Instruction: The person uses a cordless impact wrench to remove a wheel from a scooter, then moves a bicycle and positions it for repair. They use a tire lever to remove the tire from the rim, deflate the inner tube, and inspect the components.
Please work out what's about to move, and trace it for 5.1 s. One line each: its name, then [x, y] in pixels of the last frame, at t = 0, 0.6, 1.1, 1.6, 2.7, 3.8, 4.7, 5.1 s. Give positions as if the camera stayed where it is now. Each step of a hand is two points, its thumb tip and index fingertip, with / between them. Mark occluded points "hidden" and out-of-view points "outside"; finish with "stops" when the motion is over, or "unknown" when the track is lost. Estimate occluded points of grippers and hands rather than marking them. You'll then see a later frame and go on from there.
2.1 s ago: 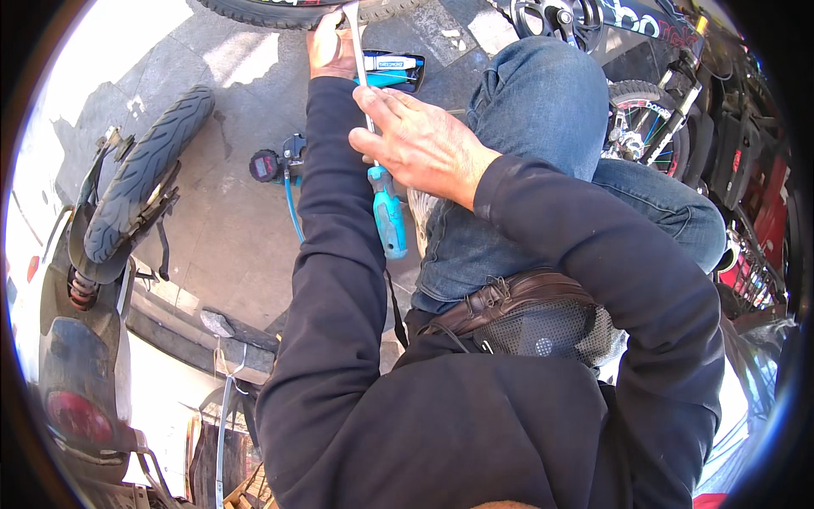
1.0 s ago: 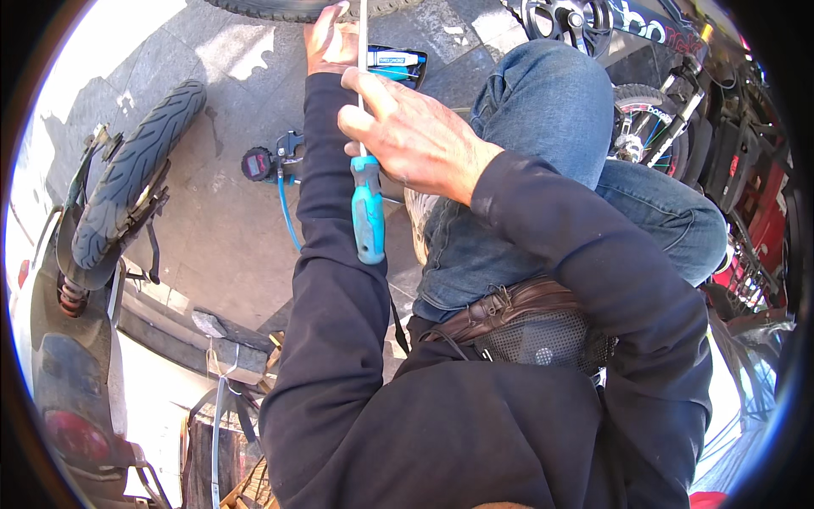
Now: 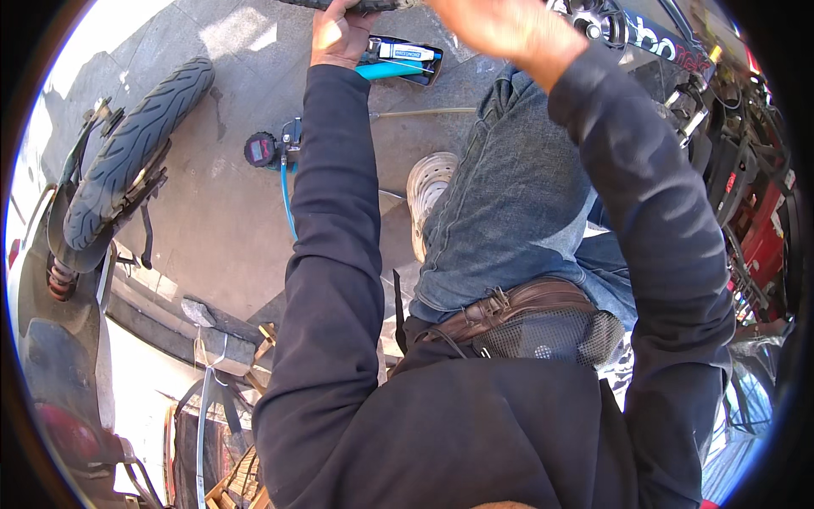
tire lever with teal handle: [392, 195] [392, 195] [338, 184] [323, 265] [431, 123] outside hidden [482, 106]
dark blue mountain bicycle: [598, 25] [597, 12] [597, 12] [597, 12] [605, 19] [630, 19] [600, 8] [608, 3]
left hand: outside [296, 98]/[279, 97] [328, 165]/[320, 175] [313, 240]/[303, 232] outside outside outside/[302, 12] outside
right hand: outside outside [357, 46]/[361, 38] [346, 230]/[334, 217] [398, 95]/[383, 118] outside outside [401, 67]/[394, 80]

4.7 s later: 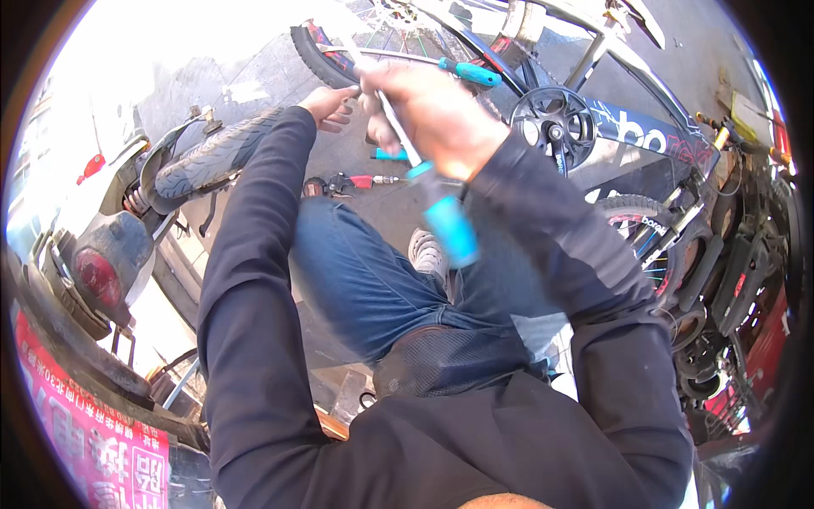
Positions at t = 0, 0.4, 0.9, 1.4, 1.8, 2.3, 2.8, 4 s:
tire lever with teal handle: [407, 146] [388, 186] [393, 175] [388, 172] [391, 171] [382, 166] [319, 54] [355, 57]
dark blue mountain bicycle: [553, 102] [555, 96] [570, 93] [569, 92] [567, 96] [576, 101] [589, 61] [574, 66]
left hand: [354, 86]/[356, 96] [368, 80]/[374, 83] [390, 89]/[384, 79] [386, 86]/[384, 78] [388, 87]/[381, 78] [385, 88]/[383, 80] [363, 73]/[385, 69] [346, 66]/[368, 73]
right hand: [385, 55]/[368, 87] [401, 155]/[400, 164] [410, 155]/[410, 170] [411, 149]/[402, 168] [410, 144]/[407, 166] [397, 135]/[393, 154] outside/[384, 12] [382, 31]/[389, 48]

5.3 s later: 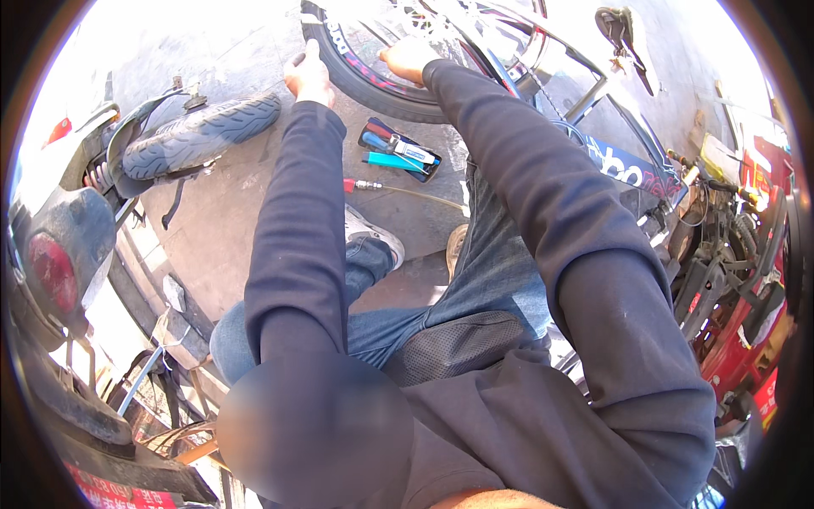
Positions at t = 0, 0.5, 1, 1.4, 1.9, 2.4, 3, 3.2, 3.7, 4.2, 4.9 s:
tire lever with teal handle: [434, 64] [434, 64] [410, 60] [395, 200] [409, 198] stops
tire lever with teal handle: [397, 53] [377, 173] [387, 175] stops
dark blue mountain bicycle: [572, 117] [568, 123] [571, 124] [571, 125] [573, 125] [572, 126] [578, 115] [570, 129] [571, 130] [566, 138] [562, 140]
left hand: [318, 41]/[313, 48] [355, 101]/[374, 72] [359, 91]/[381, 71] [355, 83]/[374, 69] [348, 103]/[369, 78] [356, 120]/[376, 96] [381, 128]/[380, 106] [384, 132]/[384, 108] [379, 141]/[370, 120] [374, 149]/[360, 124] [371, 115]/[363, 99]
right hand: [380, 49]/[387, 59] [369, 199]/[382, 200] [392, 79]/[410, 59] [398, 224]/[400, 212] [400, 125]/[407, 106] [402, 119]/[398, 109] [401, 128]/[410, 113] [408, 118]/[426, 110] [419, 142]/[425, 125] [409, 141]/[415, 125] [361, 122]/[367, 116]

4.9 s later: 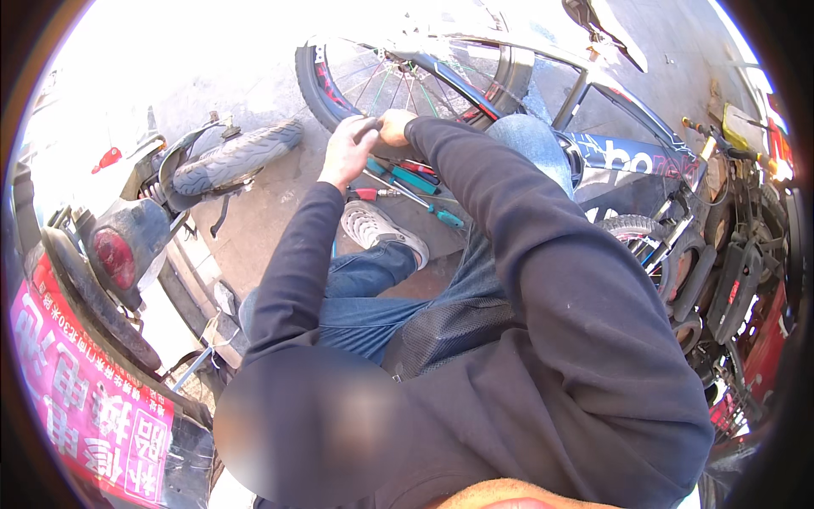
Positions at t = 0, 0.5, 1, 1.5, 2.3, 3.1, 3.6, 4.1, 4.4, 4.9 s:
dark blue mountain bicycle: [560, 127] [551, 125] [545, 120] [558, 117] [557, 136] [530, 131] [511, 128] [535, 148] [523, 155] [431, 184]
black inner tube: hidden [353, 77] [318, 134] [289, 223] [298, 162] [330, 103] [327, 149] [343, 87] [325, 186] [298, 189]
left hand: [374, 130]/[367, 118] [350, 119]/[344, 116] [347, 114]/[337, 111] [359, 101]/[326, 109] [416, 162]/[409, 135] [424, 116]/[432, 118] [381, 164]/[377, 153] [273, 55]/[275, 44] [317, 191]/[309, 173] [287, 192]/[284, 178]
right hand: [371, 137]/[378, 132] [354, 73]/[356, 79] [316, 162]/[326, 152] [313, 243]/[287, 234] outside unknown

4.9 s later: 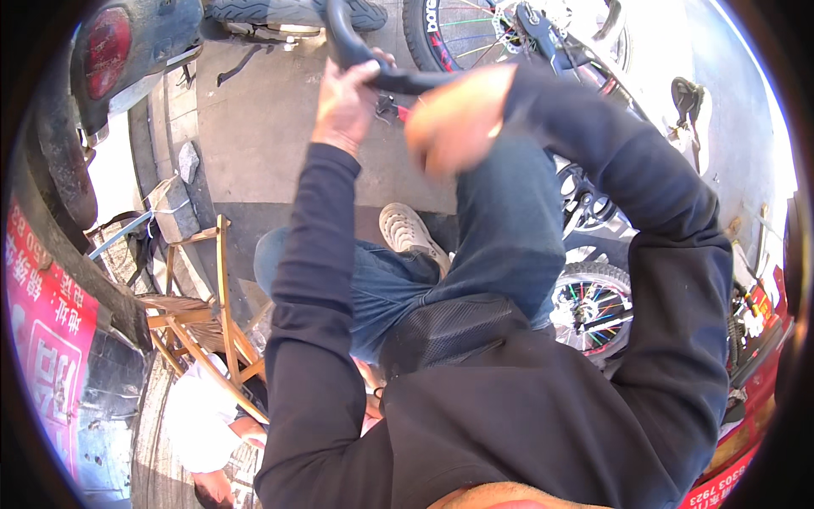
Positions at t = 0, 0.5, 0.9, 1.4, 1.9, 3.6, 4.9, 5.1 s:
black inner tube: [362, 66] [363, 85] [306, 60] [305, 55] [324, 50] [343, 49] [327, 41] [322, 44]
air inflator gauge with blue hose: [388, 109] [397, 106] [402, 119] [420, 121] [387, 50] [428, 106] [406, 128] [404, 127]
left hand: [366, 60]/[367, 44] [345, 22]/[397, 20] [278, 27]/[309, 19] [285, 27]/[309, 28] [315, 4]/[341, 14] [367, 20]/[366, 9] [349, 29]/[348, 6] [349, 33]/[339, 8]
right hand: [442, 168]/[445, 165] [347, 170]/[345, 166] [386, 183]/[386, 176] [398, 222]/[390, 205] [368, 55]/[403, 25] [445, 126]/[453, 111] [423, 144]/[426, 139] [421, 147]/[428, 137]

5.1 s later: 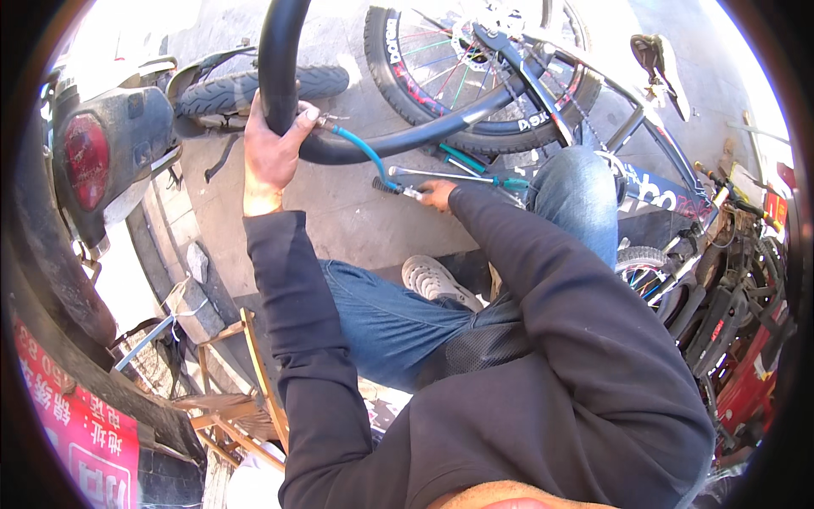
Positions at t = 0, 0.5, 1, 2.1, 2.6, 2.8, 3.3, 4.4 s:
dark blue mountain bicycle: [608, 153] [608, 153] [608, 153] [590, 141] [587, 145] [615, 142] [615, 142] [593, 157]
black inner tube: [290, 130] [290, 123] [285, 131] [317, 110] [329, 97] [322, 108] [319, 103] [376, 93]
air inflator gauge with blue hose: [394, 187] [399, 188] [441, 160] [441, 160] [441, 160] [437, 162] [420, 232] [415, 181]
left hand: [312, 111]/[295, 89] [312, 109]/[291, 85] [305, 108]/[285, 89] [334, 96]/[320, 88] [341, 82]/[331, 75] [328, 85]/[317, 76] [321, 88]/[293, 76] [499, 120]/[484, 96]
right hand: [415, 200]/[419, 188] [416, 202]/[414, 190] [439, 88]/[456, 87] [545, 24]/[559, 21] [551, 13]/[562, 8] [355, 104]/[360, 75] [415, 168]/[412, 135] [554, 25]/[562, 37]

